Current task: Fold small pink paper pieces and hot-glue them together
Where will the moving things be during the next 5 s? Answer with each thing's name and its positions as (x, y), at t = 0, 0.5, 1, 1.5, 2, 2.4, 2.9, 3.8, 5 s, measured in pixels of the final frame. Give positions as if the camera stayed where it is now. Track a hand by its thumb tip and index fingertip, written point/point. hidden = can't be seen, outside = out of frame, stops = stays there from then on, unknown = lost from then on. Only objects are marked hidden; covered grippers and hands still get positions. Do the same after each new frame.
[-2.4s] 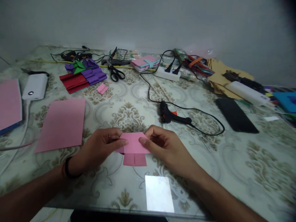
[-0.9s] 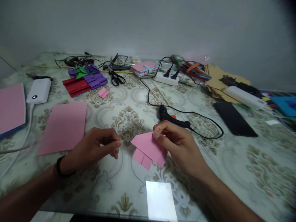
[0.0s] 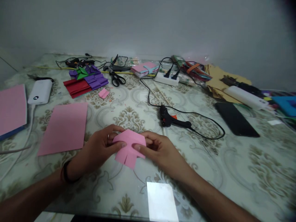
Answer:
folded pink paper piece: (129, 147) (126, 145) (129, 144) (134, 145) (132, 147) (134, 146) (131, 145) (126, 147) (133, 154)
left hand: (126, 144)/(125, 135) (122, 147)/(126, 133) (121, 153)/(130, 143) (129, 156)/(135, 145) (132, 162)/(136, 148) (133, 167)/(134, 151) (127, 177)/(132, 149) (119, 145)/(124, 135) (127, 143)/(127, 146)
right hand: (133, 145)/(134, 145) (138, 142)/(131, 136) (137, 150)/(127, 143) (137, 163)/(134, 147) (134, 161)/(134, 151) (144, 170)/(137, 153) (134, 164)/(128, 148) (128, 143)/(124, 134) (134, 143)/(133, 147)

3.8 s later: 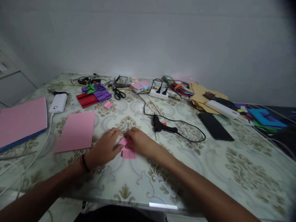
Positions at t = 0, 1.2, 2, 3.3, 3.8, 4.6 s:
folded pink paper piece: (127, 148) (132, 150) (136, 146) (129, 151) (129, 147) (131, 151)
left hand: (121, 145)/(125, 137) (127, 142)/(128, 145) (123, 135)/(122, 137) (125, 142)/(127, 147) (128, 140)/(129, 142) (130, 147)/(131, 151)
right hand: (128, 145)/(125, 137) (132, 141)/(132, 145) (138, 134)/(140, 140) (136, 143)/(133, 144) (133, 141)/(133, 146) (133, 145)/(133, 148)

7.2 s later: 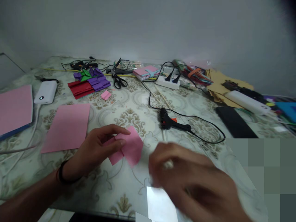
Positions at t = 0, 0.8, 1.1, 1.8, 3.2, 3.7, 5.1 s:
folded pink paper piece: (128, 146) (127, 151) (130, 152) (129, 146) (126, 155) (132, 162) (130, 159)
left hand: (126, 140)/(128, 135) (127, 152)/(135, 146) (126, 146)/(135, 147) (127, 147)/(127, 141) (131, 151)/(131, 145) (127, 144)/(126, 151) (127, 142)/(125, 146)

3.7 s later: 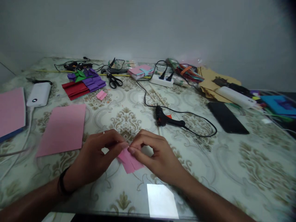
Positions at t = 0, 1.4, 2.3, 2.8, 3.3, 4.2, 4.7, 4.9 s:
folded pink paper piece: (129, 159) (127, 157) (134, 142) (132, 147) (130, 149) (127, 150) stops
left hand: (124, 142)/(123, 149) (123, 141)/(122, 145) (127, 150)/(126, 140) (121, 141)/(124, 141) (123, 148)/(125, 146) (126, 139)/(122, 141) (124, 142)/(118, 146) (127, 146)/(123, 144)
right hand: (128, 148)/(131, 155) (135, 158)/(129, 152) (141, 141)/(136, 137) (134, 142)/(132, 137) (135, 146)/(133, 141) (130, 144)/(134, 143) (130, 144)/(138, 147) (129, 144)/(139, 148)

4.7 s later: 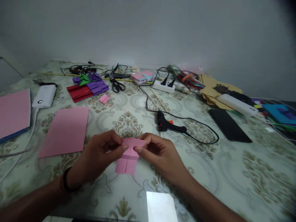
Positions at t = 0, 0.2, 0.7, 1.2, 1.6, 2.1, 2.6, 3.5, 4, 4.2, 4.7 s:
folded pink paper piece: (129, 155) (129, 155) (129, 157) (129, 154) (130, 154) (131, 152) (134, 161) (134, 159) (135, 166) (131, 162) (130, 131)
left hand: (126, 146)/(120, 150) (129, 150)/(125, 148) (129, 149)/(121, 152) (127, 147)/(119, 151) (126, 146)/(117, 151) (128, 147)/(128, 143) (130, 152)/(120, 161) (131, 149)/(124, 158) (130, 149)/(128, 156) (128, 147)/(126, 156) (118, 131)/(116, 135)
right hand: (132, 148)/(140, 151) (132, 148)/(140, 152) (131, 150)/(140, 155) (131, 150)/(140, 154) (132, 148)/(145, 154) (133, 147)/(142, 142) (131, 151)/(135, 153) (133, 146)/(133, 151) (129, 153)/(132, 162) (128, 153)/(131, 159) (145, 133)/(148, 117)

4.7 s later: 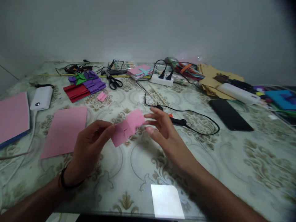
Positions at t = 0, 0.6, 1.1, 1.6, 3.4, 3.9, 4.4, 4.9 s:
folded pink paper piece: (128, 128) (130, 133) (126, 134) (125, 138) (132, 145) (131, 144) (129, 143) (131, 140)
left hand: (116, 128)/(114, 132) (130, 143)/(130, 146) (128, 143)/(128, 147) (129, 147)/(129, 150) (131, 155)/(132, 157) (128, 153)/(130, 156) (126, 152)/(125, 156) (128, 148)/(129, 151)
right hand: (142, 129)/(145, 112) (130, 142)/(134, 149) (130, 144)/(134, 147) (130, 146)/(134, 151) unknown

